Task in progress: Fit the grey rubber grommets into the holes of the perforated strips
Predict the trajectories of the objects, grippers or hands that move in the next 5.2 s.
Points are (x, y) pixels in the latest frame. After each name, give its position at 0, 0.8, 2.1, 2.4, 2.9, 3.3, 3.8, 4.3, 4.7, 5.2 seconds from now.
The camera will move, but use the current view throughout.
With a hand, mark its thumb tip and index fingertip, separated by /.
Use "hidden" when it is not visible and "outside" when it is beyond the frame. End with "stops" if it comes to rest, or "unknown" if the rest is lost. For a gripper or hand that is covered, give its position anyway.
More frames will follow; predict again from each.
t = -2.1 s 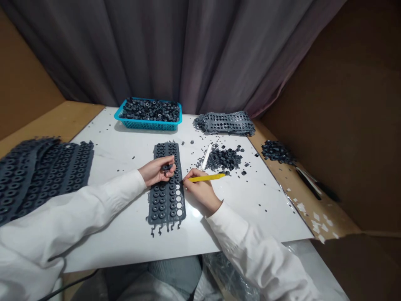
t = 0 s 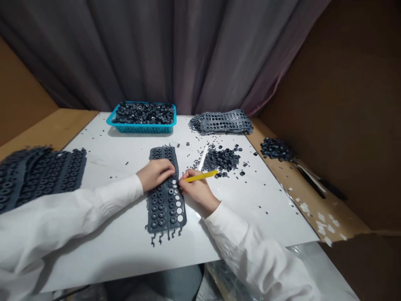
yellow craft knife: (199, 176) (201, 173) (205, 174) (201, 174) (202, 172) (206, 166) (201, 170) (199, 172) (199, 172) (199, 168)
handful of grey rubber grommets: (168, 175) (171, 174) (150, 143) (133, 99) hidden hidden hidden hidden hidden hidden
handful of grey rubber grommets: hidden hidden hidden hidden hidden hidden hidden (172, 173) (170, 169) (166, 164)
left hand: (173, 169)/(172, 172) (174, 179)/(177, 177) (157, 134)/(159, 136) (141, 100)/(142, 98) (143, 102)/(143, 101) (177, 218)/(177, 202) (171, 214)/(176, 206) (172, 176)/(176, 175) (175, 171)/(173, 175) (170, 167)/(177, 166)
right hand: (182, 182)/(183, 182) (182, 176)/(184, 177) (183, 174)/(184, 176) (181, 175)/(182, 176) (182, 171)/(184, 173) (186, 164)/(190, 166) (187, 174)/(188, 173) (185, 174)/(187, 175) (185, 175)/(187, 177) (186, 171)/(187, 171)

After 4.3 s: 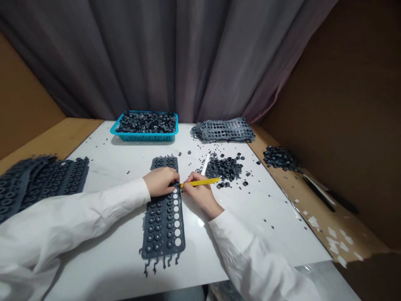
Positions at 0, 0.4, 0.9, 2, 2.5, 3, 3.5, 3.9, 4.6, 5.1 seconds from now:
yellow craft knife: (200, 182) (200, 183) (201, 178) (199, 159) (193, 162) (192, 163) (198, 158) (196, 160) (200, 157) (199, 158)
handful of grey rubber grommets: (174, 183) (171, 179) (168, 173) (171, 156) (172, 169) (172, 166) (171, 162) (176, 169) (174, 161) (171, 158)
left hand: (173, 186)/(177, 185) (176, 181)/(174, 185) (171, 177)/(178, 176) (171, 159)/(175, 155) (172, 172)/(178, 173) unknown
right hand: (186, 185)/(188, 186) (186, 185)/(188, 187) (187, 181)/(188, 182) (186, 167)/(188, 167) (180, 170)/(184, 170) (180, 171)/(184, 171) (185, 165)/(188, 166) (183, 167)/(185, 167) (188, 162)/(189, 163) (186, 163)/(188, 164)

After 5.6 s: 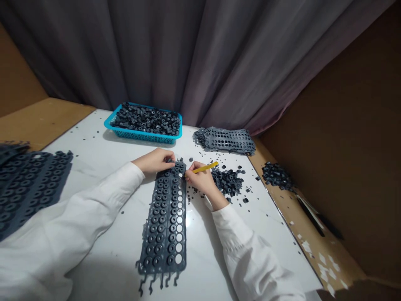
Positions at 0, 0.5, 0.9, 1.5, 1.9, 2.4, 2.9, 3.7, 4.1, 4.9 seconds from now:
handful of grey rubber grommets: (169, 160) (170, 159) (128, 102) hidden hidden hidden hidden hidden hidden hidden
left hand: (175, 164)/(175, 165) (173, 162)/(173, 163) (136, 105)/(136, 105) (144, 111)/(140, 104) (156, 122)/(150, 109) (181, 172)/(182, 171) (182, 148)/(183, 148) (185, 157)/(185, 159) (177, 155)/(180, 154) (179, 164)/(183, 163)
right hand: (188, 172)/(190, 173) (188, 172)/(191, 173) (188, 173)/(189, 174) (192, 168)/(193, 170) (190, 169)/(191, 170) (188, 169)/(190, 170) (191, 167)/(192, 168) (191, 165)/(192, 167) (194, 162)/(195, 162) (189, 164)/(190, 165)

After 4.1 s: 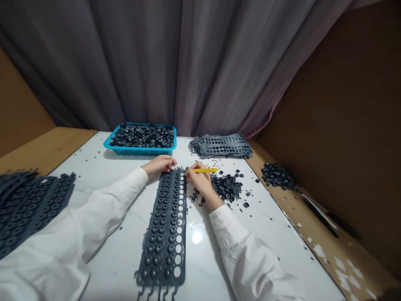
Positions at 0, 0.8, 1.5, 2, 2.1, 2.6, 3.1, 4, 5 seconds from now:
yellow craft knife: (203, 171) (197, 172) (200, 172) (200, 172) (201, 172) (201, 172) (201, 172) (198, 172) (196, 178)
handful of grey rubber grommets: hidden (177, 170) (167, 161) (176, 171) (174, 169) (172, 167) (174, 172) hidden hidden
left hand: (173, 166)/(176, 165) (176, 175)/(181, 173) (174, 165)/(176, 164) (177, 177)/(182, 175) (178, 176)/(183, 174) (180, 165)/(182, 167) (176, 177)/(177, 175) (179, 167)/(177, 169) (147, 123)/(147, 126)

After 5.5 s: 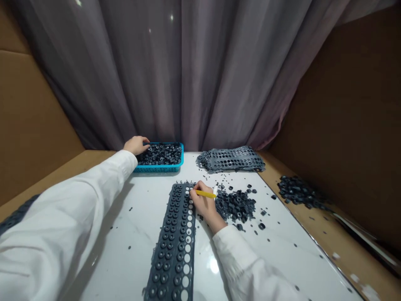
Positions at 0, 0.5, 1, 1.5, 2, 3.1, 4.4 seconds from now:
yellow craft knife: (204, 194) (206, 191) (204, 188) (201, 188) (206, 186) (204, 187) (212, 205)
left hand: (149, 146)/(149, 144) (179, 177)/(181, 176) (187, 195)/(189, 197) (187, 184)/(187, 186) (186, 196)/(192, 196) (185, 196)/(190, 200) (185, 204)/(188, 202)
right hand: (195, 190)/(196, 193) (198, 189)/(198, 195) (196, 188)/(196, 194) (196, 188)/(195, 193) (198, 188)/(196, 193) (196, 189)/(195, 196) (200, 199)/(199, 207)

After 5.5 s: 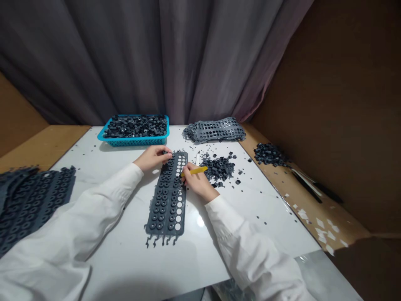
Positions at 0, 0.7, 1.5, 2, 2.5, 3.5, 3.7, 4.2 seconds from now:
yellow craft knife: (195, 171) (198, 172) (205, 173) (207, 173) (207, 174) (199, 175) stops
handful of grey rubber grommets: (162, 153) (174, 175) (170, 166) (174, 171) (173, 171) (173, 179) stops
left hand: (174, 158)/(173, 158) (175, 179)/(180, 177) (179, 170)/(179, 169) (179, 167)/(183, 169) (176, 164)/(181, 167) (178, 184)/(180, 183) stops
right hand: (185, 167)/(185, 175) (186, 169)/(186, 176) (189, 168)/(189, 176) (193, 166)/(191, 174) (193, 166)/(191, 175) (186, 172)/(188, 181) stops

